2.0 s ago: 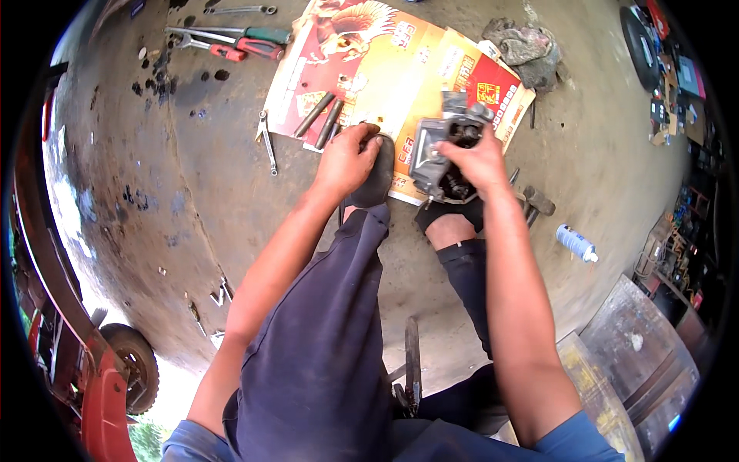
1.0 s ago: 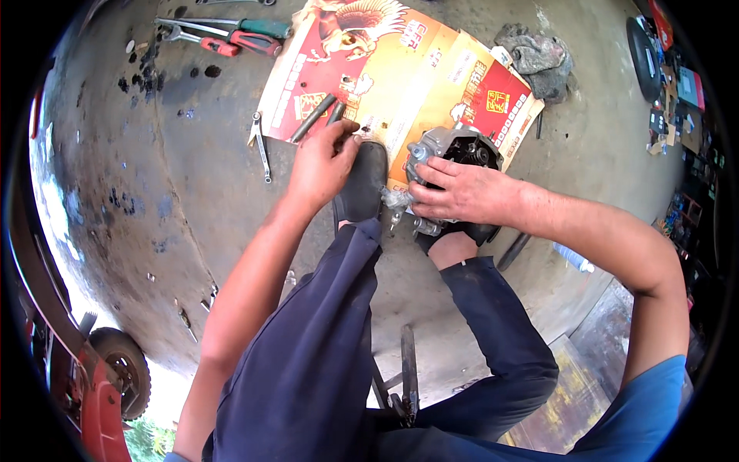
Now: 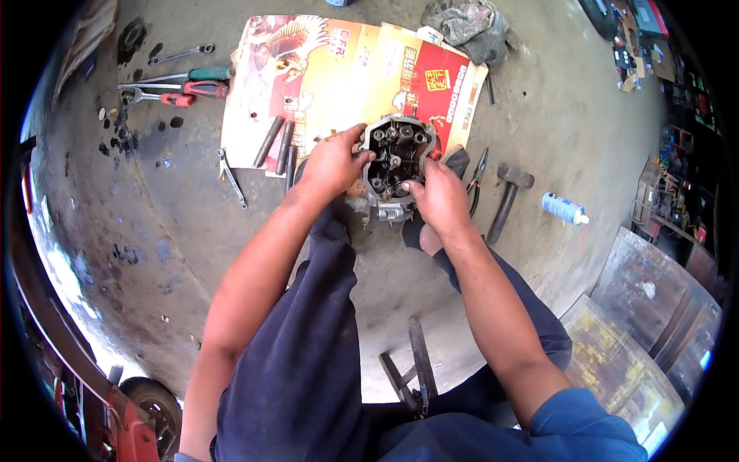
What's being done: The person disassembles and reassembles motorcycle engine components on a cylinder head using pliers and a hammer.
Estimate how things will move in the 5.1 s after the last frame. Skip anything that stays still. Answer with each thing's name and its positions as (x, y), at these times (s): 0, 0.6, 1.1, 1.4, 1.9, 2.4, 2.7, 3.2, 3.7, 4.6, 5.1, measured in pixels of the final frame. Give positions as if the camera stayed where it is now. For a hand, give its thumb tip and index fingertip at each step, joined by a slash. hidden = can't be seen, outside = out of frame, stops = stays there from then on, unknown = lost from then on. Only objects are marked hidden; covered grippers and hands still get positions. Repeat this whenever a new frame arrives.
long dark steel rod: (291, 169) (291, 169) (291, 169) (291, 169) (283, 174) (424, 178) (495, 126) (481, 106) stops
short steel tube punch: (284, 147) (284, 147) (284, 147) (284, 147) (284, 147) (284, 147) (284, 147) (284, 147) (305, 132) (418, 96) hidden
small sledge hammer: (509, 196) (509, 196) (509, 196) (509, 196) (509, 196) (509, 196) (509, 196) (509, 196) (515, 194) (532, 186) (595, 122)
left hand: (371, 157)/(362, 128) (369, 155)/(357, 125) (369, 161)/(356, 140) (262, 148)/(257, 144) (285, 199)/(273, 196) (361, 206)/(364, 184) (327, 152)/(326, 128) (216, 159)/(218, 154) (295, 149)/(291, 131) (441, 95)/(425, 112) (442, 109)/(438, 122)
right hand: (408, 187)/(424, 168) (396, 190)/(418, 168) (404, 198)/(420, 169) (409, 199)/(426, 159) (433, 203)/(436, 183) (397, 185)/(381, 177) (476, 122)/(475, 132) (478, 126)/(488, 123) (489, 202)/(497, 201) (511, 179)/(512, 178) (488, 123)/(489, 96)

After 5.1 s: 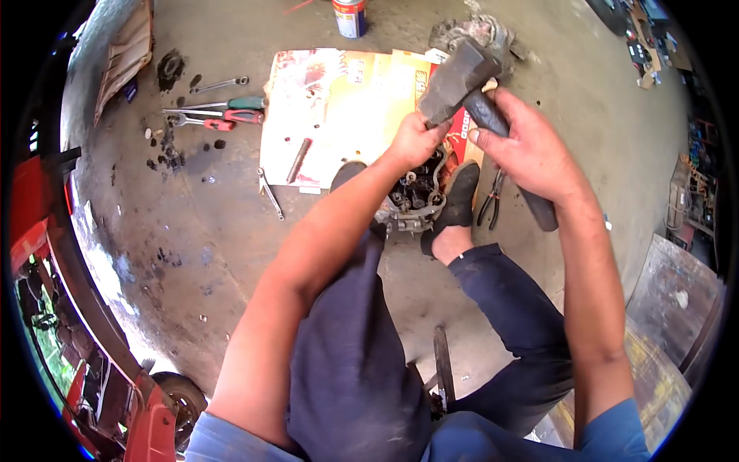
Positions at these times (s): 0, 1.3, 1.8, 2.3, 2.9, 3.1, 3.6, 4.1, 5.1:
short steel tube punch: hidden (372, 113) (327, 151) (309, 195) (308, 211) (312, 212) (312, 215) (312, 217) (305, 217)
small sledge hammer: (485, 113) (519, 200) (520, 191) stops
black coil valve spring: hidden hidden hidden hidden hidden hidden (411, 151) (427, 140) (452, 112)
left hand: (449, 123)/(447, 135) (366, 80)/(371, 104) (335, 155)/(327, 152) (317, 199)/(311, 191) (312, 216)/(304, 207) (316, 218)/(307, 210) (316, 222)/(305, 212) (316, 223)/(305, 212) (310, 224)/(300, 209)
right hand: (475, 132)/(478, 107) (510, 193)/(509, 193) (493, 181)/(501, 171) (413, 148)/(411, 135) (408, 110)/(406, 104) (408, 106)/(405, 96) (411, 163)/(422, 142) (432, 144)/(439, 134) (454, 118)/(466, 102)

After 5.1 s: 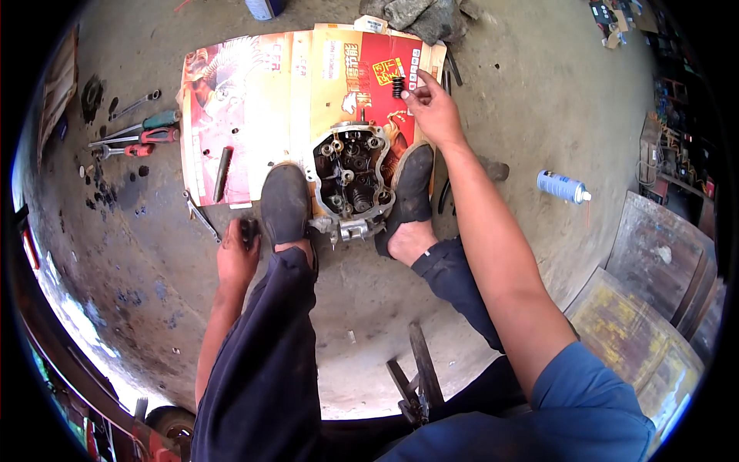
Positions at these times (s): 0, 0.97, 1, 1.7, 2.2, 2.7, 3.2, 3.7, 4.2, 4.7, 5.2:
black-handled needle-nose pliers: (446, 194) (474, 179) (472, 176) (380, 250) (446, 172) (420, 148) (391, 153) (390, 157) (353, 97) (350, 99) (344, 95)
black coil valve spring: (398, 88) (374, 87) stops
left hand: (255, 237)/(241, 223) (246, 222)/(237, 214) (245, 222)/(238, 213) (318, 264)/(312, 249) (254, 213)/(266, 222) (260, 221)/(267, 221) (255, 226)/(261, 226) (254, 225)/(262, 225) (261, 221)/(271, 221) stops
right hand: (402, 94)/(415, 74) (459, 180)/(466, 175) (464, 177)/(466, 173) (410, 259)/(396, 230) (445, 176)/(452, 133) (407, 140)/(412, 110) (376, 149)/(373, 129) (405, 138)/(400, 132) (381, 71)/(372, 68) (387, 78)/(380, 61) (380, 70)/(372, 56)

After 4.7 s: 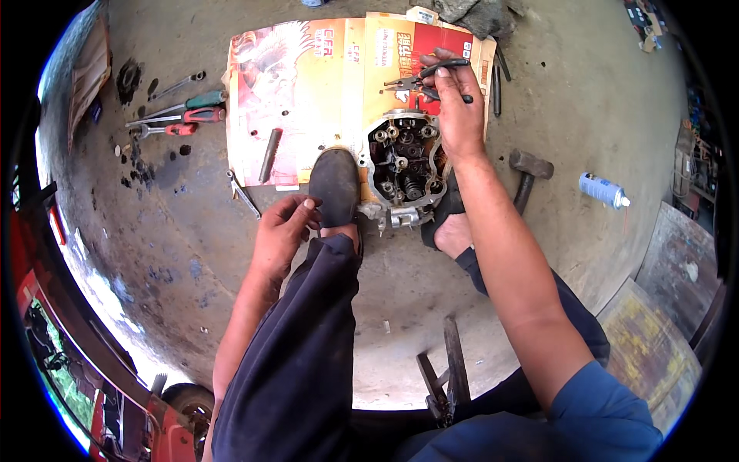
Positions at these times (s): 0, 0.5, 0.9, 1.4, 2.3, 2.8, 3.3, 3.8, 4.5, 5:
black-handled needle-nose pliers: (421, 82) (420, 77) (449, 166) (449, 191) (459, 147) (453, 145) (450, 145) (448, 143) (451, 147) (449, 149)
left hand: (310, 202)/(318, 203) (311, 197)/(319, 199) (405, 161)/(419, 185) (461, 189)/(451, 209) (373, 137)/(369, 124) stops
right hand: (443, 68)/(435, 51) (437, 60)/(429, 45) (506, 192)/(494, 158) (455, 244)/(469, 211) (494, 167)/(492, 142) (487, 163)/(476, 134) (481, 168)/(466, 128) (474, 169)/(462, 129) (486, 171)/(461, 129) (472, 174)/(459, 134)

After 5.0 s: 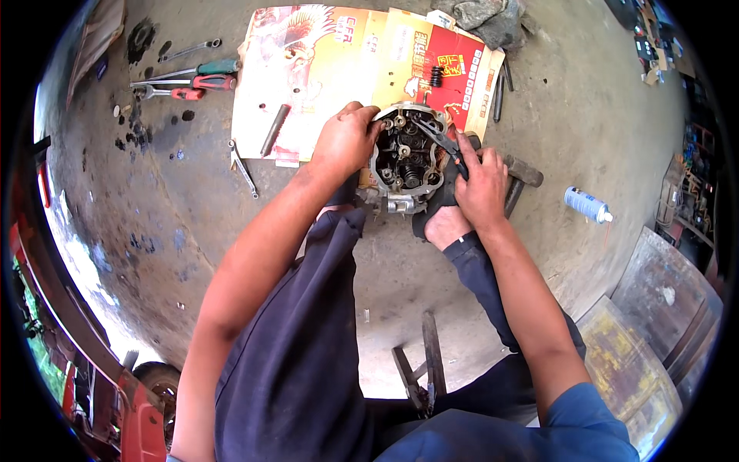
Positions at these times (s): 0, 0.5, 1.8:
black-handled needle-nose pliers: (448, 146) (473, 135) (449, 126)
left hand: (379, 126)/(376, 109) (377, 82)/(381, 64) (377, 135)/(382, 123)
right hand: (466, 171)/(459, 132) (483, 168)/(486, 125) (476, 148)/(463, 131)

